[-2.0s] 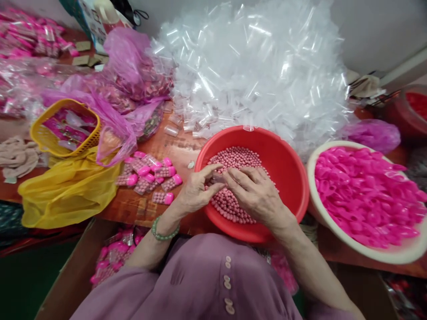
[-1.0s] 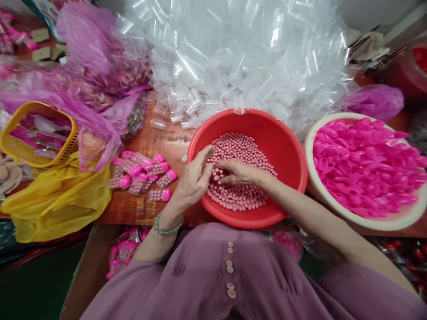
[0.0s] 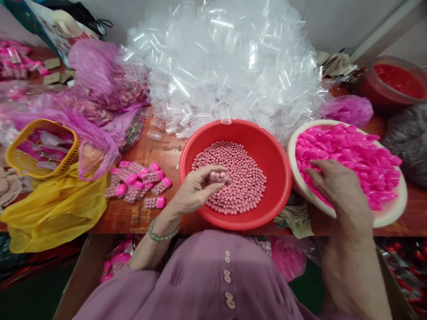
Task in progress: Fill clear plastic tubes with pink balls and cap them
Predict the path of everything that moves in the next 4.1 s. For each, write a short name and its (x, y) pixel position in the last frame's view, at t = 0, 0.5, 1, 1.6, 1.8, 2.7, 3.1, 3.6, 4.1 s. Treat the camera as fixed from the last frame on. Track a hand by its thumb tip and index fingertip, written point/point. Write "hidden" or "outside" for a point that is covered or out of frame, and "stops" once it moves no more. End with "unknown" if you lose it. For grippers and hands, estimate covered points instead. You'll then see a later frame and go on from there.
clear plastic tube: (218, 177) (214, 168) (216, 169) (202, 165) (200, 164) (210, 170) (217, 175) (213, 176) (213, 172)
bright pink plastic cap: hidden hidden hidden (219, 175) (222, 174) (237, 171) (231, 163) (221, 167) (231, 159)
left hand: (225, 180)/(225, 169) (222, 176)/(221, 168) (224, 179)/(223, 161) (217, 163)/(211, 161) (209, 160)/(211, 162) (222, 175)/(220, 164) (228, 179)/(231, 173) (227, 181)/(233, 175) (223, 180)/(227, 170)

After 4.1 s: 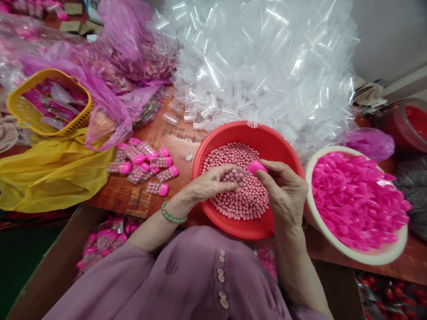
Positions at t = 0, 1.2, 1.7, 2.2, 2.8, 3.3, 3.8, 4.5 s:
clear plastic tube: (234, 176) (233, 180) (226, 185) (219, 192) hidden hidden hidden hidden
bright pink plastic cap: (256, 167) (235, 167) (231, 174) (220, 179) hidden hidden hidden hidden
left hand: (245, 188)/(248, 177) (241, 178)/(240, 183) (236, 159)/(239, 180) unknown
right hand: (256, 171)/(258, 163) (227, 184)/(240, 158) (224, 189)/(233, 165) (221, 189)/(220, 169) (273, 178)/(276, 172) (269, 142)/(256, 129) (254, 133)/(251, 122) unknown

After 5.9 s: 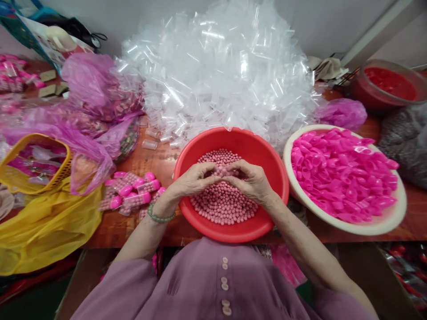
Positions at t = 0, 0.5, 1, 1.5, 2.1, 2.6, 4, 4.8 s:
clear plastic tube: (222, 171) (213, 167) (215, 168) (215, 166) (209, 171) (209, 170) (213, 178) (216, 179)
bright pink plastic cap: hidden hidden hidden (247, 182) (227, 183) (220, 187) (220, 168) (222, 173)
left hand: (224, 178)/(220, 179) (221, 177)/(219, 168) (224, 173)/(218, 173) (229, 172)/(224, 167) (228, 178)/(217, 171) (222, 177)/(219, 171) (225, 183)/(224, 181) (226, 186)/(224, 184)
right hand: (222, 177)/(225, 171) (303, 175)/(310, 171) (313, 180)/(318, 184) (252, 191)/(250, 190) (227, 189)/(223, 176) (222, 191)/(215, 182) (219, 170)/(219, 161) (221, 172)/(222, 166)

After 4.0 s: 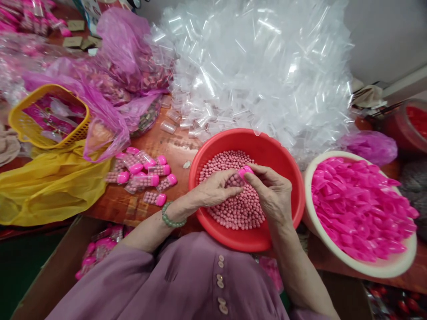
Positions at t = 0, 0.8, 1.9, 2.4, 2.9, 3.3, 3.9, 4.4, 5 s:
bright pink plastic cap: (246, 172) (246, 178) (242, 170) (242, 171) (242, 171) (243, 169) (240, 170) (235, 172) (235, 166)
left hand: (247, 189)/(244, 186) (246, 193)/(242, 190) (244, 181)/(236, 184) (247, 183)/(237, 187) (249, 184)/(240, 184) (251, 182)/(238, 183) (246, 182)/(236, 181) (245, 181)/(236, 184) (245, 173)/(240, 179)
right hand: (244, 175)/(246, 165) (245, 177)/(247, 171) (249, 176)/(244, 163) (249, 174)/(243, 163) (240, 173)/(239, 164) (243, 169)/(244, 159) (232, 180)/(236, 159) (227, 186)/(233, 160) (227, 183)/(239, 153)

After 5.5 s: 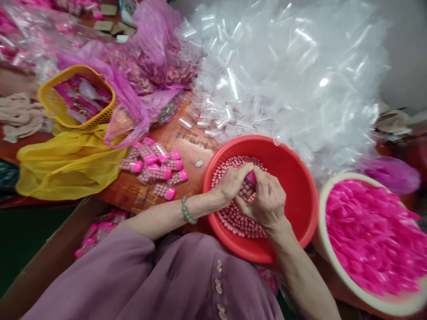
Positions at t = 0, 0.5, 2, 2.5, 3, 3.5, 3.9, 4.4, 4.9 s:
clear plastic tube: (246, 188) (214, 173) hidden hidden hidden hidden hidden hidden hidden
bright pink plastic cap: (251, 177) (219, 163) hidden hidden hidden hidden hidden hidden hidden
clear plastic tube: hidden hidden hidden (258, 167) (242, 167) (249, 170) (250, 173) (247, 176) hidden
clear plastic tube: hidden hidden hidden (267, 183) (269, 179) (269, 176) (263, 179) (263, 175) hidden
left hand: (253, 166)/(253, 179) (215, 154)/(219, 169) unknown
right hand: (240, 190)/(253, 164) (229, 192)/(236, 167) (252, 181)/(253, 172) (266, 192)/(267, 172) (273, 186)/(271, 168) (278, 179)/(276, 165) (267, 181)/(264, 164) (258, 181)/(260, 167) (267, 189)/(263, 189)

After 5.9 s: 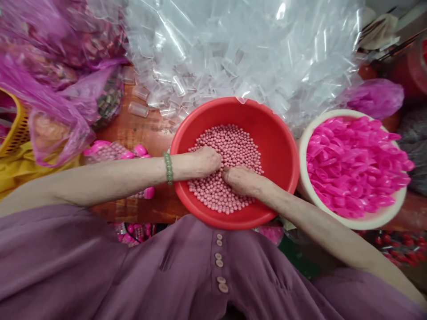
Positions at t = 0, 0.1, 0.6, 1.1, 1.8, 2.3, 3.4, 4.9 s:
clear plastic tube: hidden hidden (226, 162) (231, 158) (231, 153) (233, 169) (224, 165) (211, 178)
right hand: (232, 179)/(228, 182) (232, 184)/(227, 186) (240, 182)/(237, 178) (225, 180)/(211, 171) (231, 182)/(219, 179) (252, 177)/(246, 155) (265, 183)/(261, 165) (238, 198)/(236, 190)

